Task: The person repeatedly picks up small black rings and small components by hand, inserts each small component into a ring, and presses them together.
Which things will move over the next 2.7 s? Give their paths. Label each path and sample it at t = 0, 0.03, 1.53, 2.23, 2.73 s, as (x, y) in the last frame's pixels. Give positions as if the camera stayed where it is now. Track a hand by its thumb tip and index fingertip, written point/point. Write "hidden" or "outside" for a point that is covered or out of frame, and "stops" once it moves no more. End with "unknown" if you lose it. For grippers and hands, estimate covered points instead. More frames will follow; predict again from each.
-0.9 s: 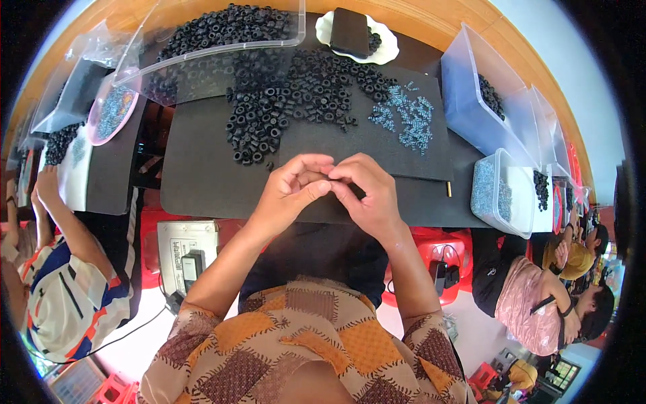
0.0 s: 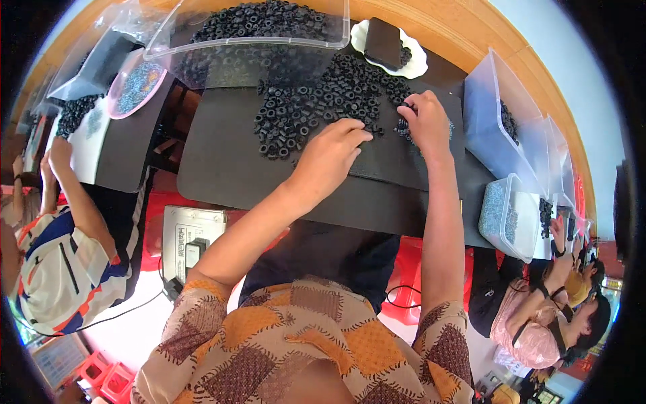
left hand: (356, 151)/(365, 137) (356, 150)/(364, 136) (341, 178)/(346, 156) (339, 180)/(343, 158) (337, 182)/(342, 159)
right hand: (402, 109)/(410, 104) (403, 109)/(410, 102) (409, 138)/(408, 133) (410, 147)/(410, 139) (375, 166)/(372, 154)

